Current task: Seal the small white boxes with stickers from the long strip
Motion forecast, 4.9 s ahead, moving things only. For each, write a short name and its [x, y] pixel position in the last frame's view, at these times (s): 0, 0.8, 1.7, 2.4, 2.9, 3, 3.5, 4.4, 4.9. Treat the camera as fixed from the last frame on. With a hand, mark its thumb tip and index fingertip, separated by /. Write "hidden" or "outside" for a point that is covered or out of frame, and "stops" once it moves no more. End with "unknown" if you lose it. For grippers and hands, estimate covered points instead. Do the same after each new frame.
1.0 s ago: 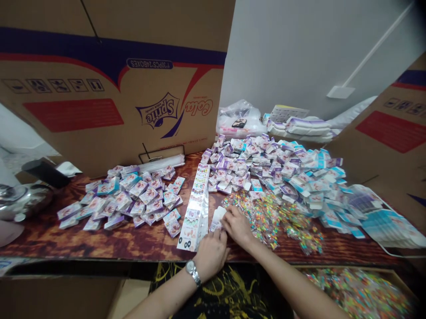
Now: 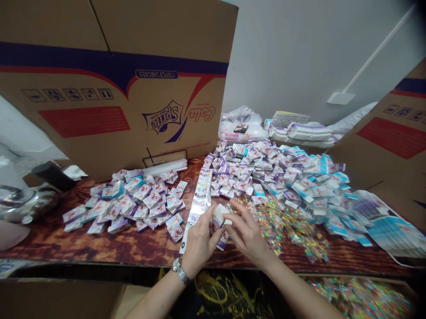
small white and purple box: hidden hidden [221, 223] [222, 221] [226, 219] [223, 219] [222, 223] [224, 183] hidden
left hand: [218, 228]/[215, 207] [214, 229]/[212, 206] [222, 240]/[223, 225] [227, 249]/[225, 234] [222, 234]/[222, 212] [223, 233]/[219, 209] [223, 234]/[220, 212] [220, 225]/[214, 202] [228, 253]/[230, 242]
right hand: [228, 226]/[222, 217] [221, 222]/[211, 214] [231, 180]/[233, 170] [227, 226]/[227, 228] [226, 223]/[225, 223] [230, 224]/[227, 216] [229, 216]/[225, 214] [234, 176]/[234, 168] [229, 231]/[226, 227]

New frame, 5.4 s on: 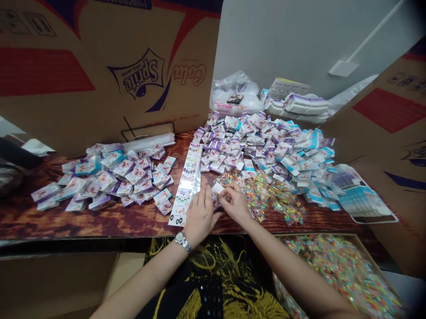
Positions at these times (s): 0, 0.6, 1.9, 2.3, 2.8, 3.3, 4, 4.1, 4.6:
small white and purple box: hidden hidden [212, 199] [212, 199] [214, 193] [209, 197] [206, 194] [204, 196] hidden
left hand: [217, 210]/[213, 189] [211, 207]/[208, 190] [215, 220]/[218, 214] [215, 225]/[218, 218] [210, 207]/[212, 188] [208, 207]/[210, 192] [203, 204]/[202, 179] [203, 201]/[200, 177] [217, 221]/[217, 214]
right hand: [220, 196]/[219, 198] [218, 203]/[212, 198] [220, 181]/[217, 176] [219, 203]/[218, 201] [216, 199]/[214, 198] [215, 189]/[210, 187] [208, 199]/[199, 186] [207, 196]/[197, 186] [219, 187]/[216, 182]

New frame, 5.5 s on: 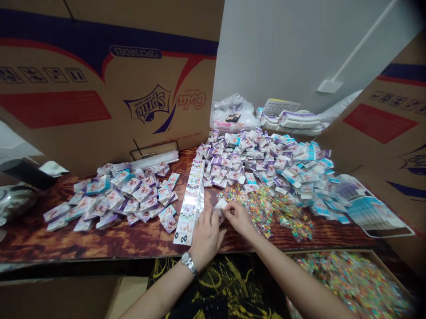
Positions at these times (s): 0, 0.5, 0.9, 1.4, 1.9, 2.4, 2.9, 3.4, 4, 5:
small white and purple box: [220, 207] [216, 206] [216, 207] [214, 211] [214, 212] [213, 208] [212, 209] [209, 213] hidden hidden
left hand: [223, 229]/[219, 211] [214, 219]/[212, 199] [212, 221]/[213, 202] [216, 220]/[212, 201] [216, 221]/[213, 204] [214, 219]/[206, 194] [213, 219]/[205, 194] [208, 218]/[203, 193] [195, 212]/[192, 196] [193, 198]/[194, 195]
right hand: [223, 209]/[225, 213] [222, 211]/[219, 206] [217, 214]/[214, 213] [224, 214]/[216, 207] [218, 202]/[213, 200] [219, 209]/[210, 205] [220, 210]/[212, 200] [214, 215]/[210, 197] [224, 151]/[223, 144] [203, 198]/[201, 197]

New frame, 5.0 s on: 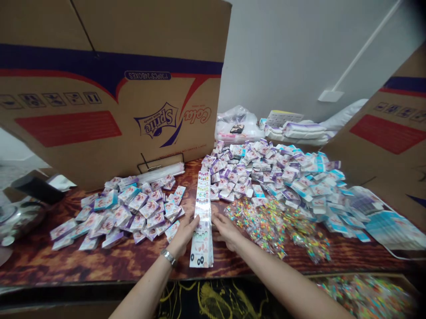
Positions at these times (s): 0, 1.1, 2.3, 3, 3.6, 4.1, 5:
bunch of colorful bead packets: [256, 225] [256, 225] [258, 234] [245, 245] [245, 241] [242, 253] [240, 244]
left hand: [201, 215]/[202, 210] [201, 223]/[202, 216] [238, 219]/[241, 212] [234, 238]/[232, 234] [231, 207]/[229, 199] [228, 229]/[228, 224] [223, 229]/[221, 205]
right hand: [211, 214]/[208, 213] [204, 216]/[201, 206] [249, 207]/[246, 204] [236, 218]/[232, 211] [240, 208]/[235, 204] [234, 235]/[228, 222] [231, 213]/[225, 208]

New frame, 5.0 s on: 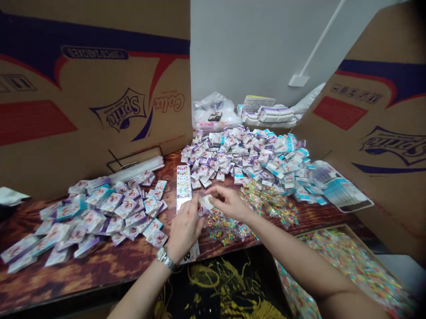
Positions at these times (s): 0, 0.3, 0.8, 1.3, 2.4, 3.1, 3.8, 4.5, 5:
small white and purple box: [204, 205] [186, 215] [164, 216] [155, 254] [164, 213] [157, 241] [151, 250] stops
stack of long sticker strips: [184, 195] [184, 195] [184, 195] [183, 211] [183, 212] [180, 214] [182, 206] stops
heap of small white, purple and blue boxes: [92, 220] [92, 220] [92, 220] [92, 220] [105, 213] [104, 212] [96, 211] stops
left hand: [205, 214]/[201, 193] [189, 223]/[182, 206] [170, 223]/[163, 208] [156, 260]/[153, 242] [169, 222]/[167, 210] [160, 249]/[158, 231] [145, 202]/[137, 188] [145, 212]/[147, 199] [186, 235]/[191, 226]
right hand: [210, 198]/[204, 195] [215, 187]/[213, 188] [206, 188]/[203, 188] [183, 212]/[180, 190] [185, 204]/[180, 196] [178, 203]/[172, 191] [150, 190]/[141, 174] [168, 189]/[163, 176] [183, 204]/[178, 200]

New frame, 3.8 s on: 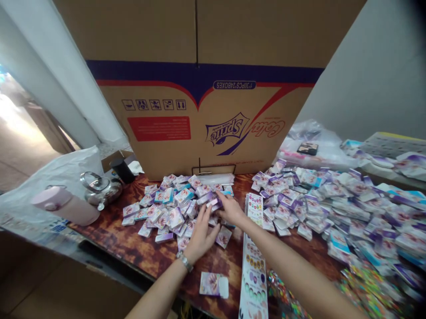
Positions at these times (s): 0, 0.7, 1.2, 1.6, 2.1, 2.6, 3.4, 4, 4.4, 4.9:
single sticker strip: hidden hidden [259, 263] outside [285, 308] [282, 300] [276, 313] [303, 279] [295, 274] [311, 302]
left hand: [217, 224]/[212, 204] [221, 241]/[227, 226] [270, 312]/[273, 299] [258, 263]/[269, 266] outside/[297, 312] [281, 296]/[281, 299] outside/[268, 294] [261, 310]/[255, 282] [257, 315]/[255, 295] [310, 308]/[302, 303]
right hand: [219, 209]/[216, 189] [243, 221]/[238, 203] [254, 248]/[248, 238] outside [302, 291]/[286, 273] outside/[273, 312] outside [303, 277]/[298, 276] [296, 277]/[295, 274] [312, 310]/[306, 298]

